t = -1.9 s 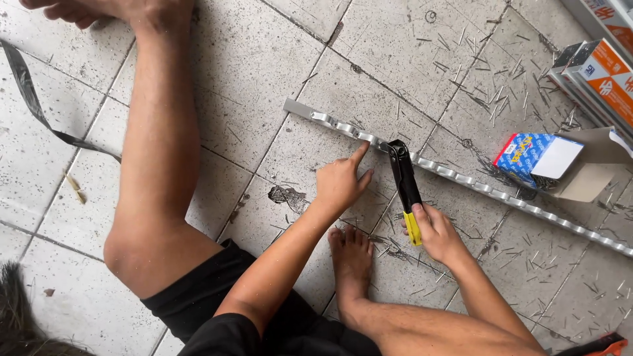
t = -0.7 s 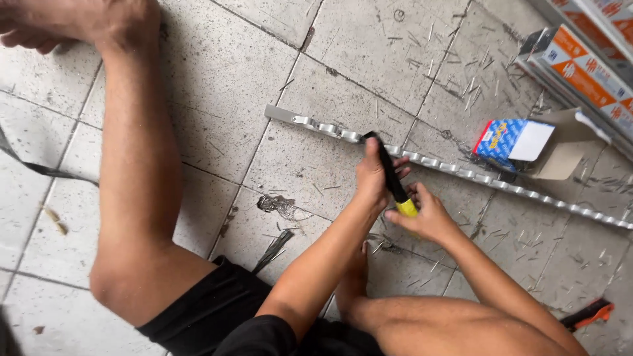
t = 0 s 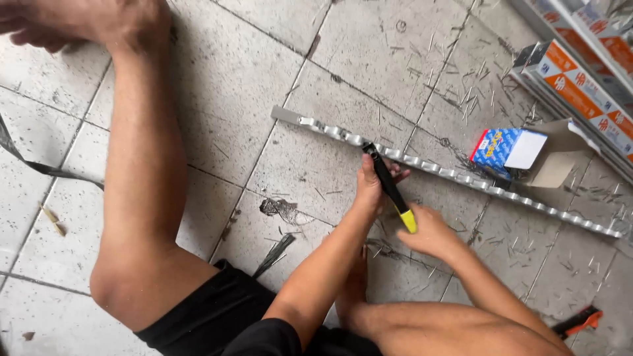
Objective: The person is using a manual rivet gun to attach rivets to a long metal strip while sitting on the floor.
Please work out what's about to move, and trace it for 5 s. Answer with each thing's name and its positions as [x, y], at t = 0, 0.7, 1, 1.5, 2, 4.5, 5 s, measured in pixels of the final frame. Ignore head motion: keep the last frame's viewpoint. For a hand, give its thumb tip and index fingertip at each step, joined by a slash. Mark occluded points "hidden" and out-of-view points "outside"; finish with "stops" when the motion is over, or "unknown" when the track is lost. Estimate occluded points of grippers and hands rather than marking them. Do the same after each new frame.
black rivet gun with yellow handles: [390, 186] [393, 181] [406, 188] [397, 186] [399, 179] hidden hidden
orange and black rivet gun: [579, 322] [579, 322] [579, 322] [579, 322] [579, 322] outside outside
left hand: [365, 150]/[389, 167] [376, 143]/[392, 165] [383, 141]/[395, 162] stops
right hand: [391, 230]/[406, 223] [390, 217]/[401, 218] [412, 232]/[428, 232] [400, 227]/[410, 224] [394, 217]/[406, 217] outside outside

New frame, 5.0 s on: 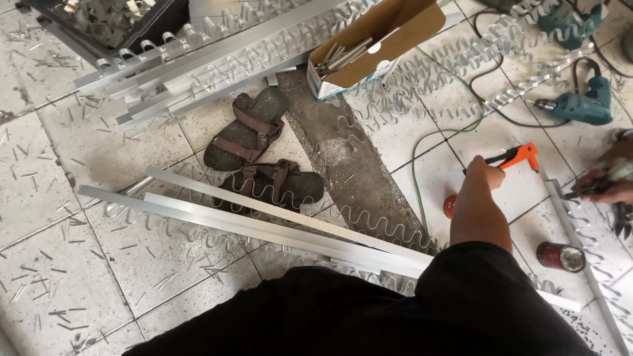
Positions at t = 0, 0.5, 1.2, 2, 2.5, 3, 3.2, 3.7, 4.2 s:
orange and black rivet gun: [508, 159] [481, 196] hidden hidden hidden hidden hidden hidden hidden
right hand: [476, 158]/[490, 166] [333, 102]/[344, 83] outside outside outside outside outside outside outside

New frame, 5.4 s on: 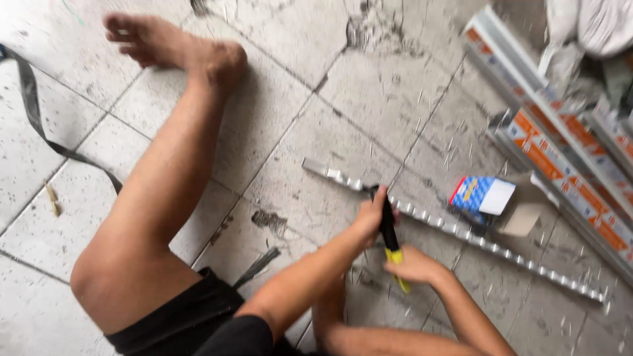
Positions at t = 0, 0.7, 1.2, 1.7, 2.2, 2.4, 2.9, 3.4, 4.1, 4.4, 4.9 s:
black rivet gun with yellow handles: [388, 229] [402, 232] [405, 236] [396, 233] [426, 226] [424, 226] [394, 227] [416, 231] [419, 260] [420, 259] [424, 257]
left hand: [383, 185]/[394, 205] [388, 185]/[400, 212] [388, 191]/[402, 213] [390, 191]/[404, 212] [440, 241]/[433, 218] [431, 245]/[427, 214] [404, 230]/[389, 218] [419, 252]/[417, 219] [420, 269]/[411, 248] [414, 265]/[411, 251] [416, 261]/[409, 250]
right hand: [391, 268]/[396, 269] [423, 274]/[423, 262] [419, 278]/[423, 271] [389, 262]/[396, 264] [458, 290]/[452, 283] [497, 216]/[492, 213] [526, 201]/[525, 196] [536, 215]/[534, 215] [448, 228]/[436, 208] [445, 239]/[430, 227] [447, 228]/[433, 209]

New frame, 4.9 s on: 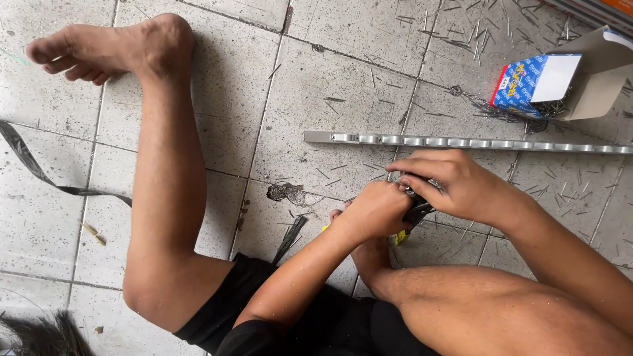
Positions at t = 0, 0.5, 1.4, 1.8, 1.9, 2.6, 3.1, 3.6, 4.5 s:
black rivet gun with yellow handles: [413, 210] [390, 184] [398, 175] [399, 180] [394, 174] [390, 175] [399, 184] [403, 185] [385, 188]
left hand: [405, 217]/[396, 206] [404, 155]/[392, 171] [391, 148]/[396, 167] [396, 148]/[395, 171] [396, 149]/[396, 172] [349, 144]/[384, 158] [355, 146]/[389, 161] [359, 144]/[393, 162] [411, 201]/[390, 185]
right hand: [410, 185]/[388, 169] [390, 240]/[392, 226] [401, 211]/[421, 211] [393, 213]/[412, 216] [389, 216]/[411, 213] [399, 220]/[412, 205] [411, 232]/[427, 220] [426, 232]/[438, 229] [420, 247]/[425, 230]

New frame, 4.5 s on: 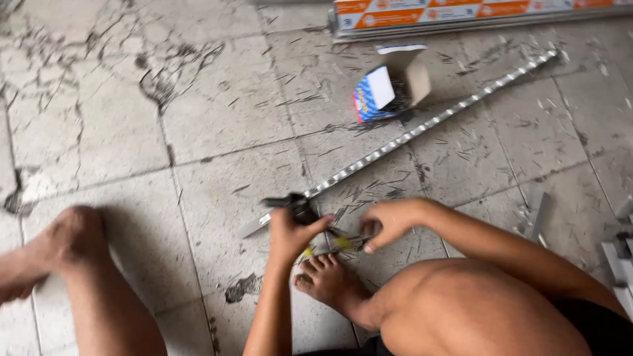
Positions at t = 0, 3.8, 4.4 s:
black rivet gun with yellow handles: [309, 220] [278, 248] [247, 276]
long aluminium strip with wavy band: [405, 137] [528, 229] [374, 202]
left hand: [333, 219]/[312, 215] [221, 197]/[227, 206] [208, 254]/[214, 258]
right hand: [364, 252]/[367, 235] [565, 242]/[610, 201] [316, 175]/[298, 151]

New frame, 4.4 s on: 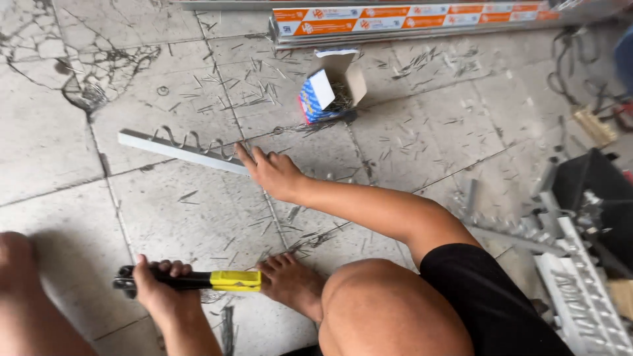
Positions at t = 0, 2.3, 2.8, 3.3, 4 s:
black rivet gun with yellow handles: [188, 280] [263, 274] [220, 276] [227, 280] [232, 278]
long aluminium strip with wavy band: [331, 192] [206, 154] [64, 210] [92, 193] [82, 204]
left hand: [138, 260]/[147, 264] [311, 275]/[294, 262] [178, 256]/[185, 260] [181, 256]/[191, 262] [186, 251]/[194, 258]
right hand: [261, 166]/[237, 141] [320, 159]/[309, 155] [309, 155]/[294, 145] [308, 158]/[295, 149] [302, 156]/[288, 145]

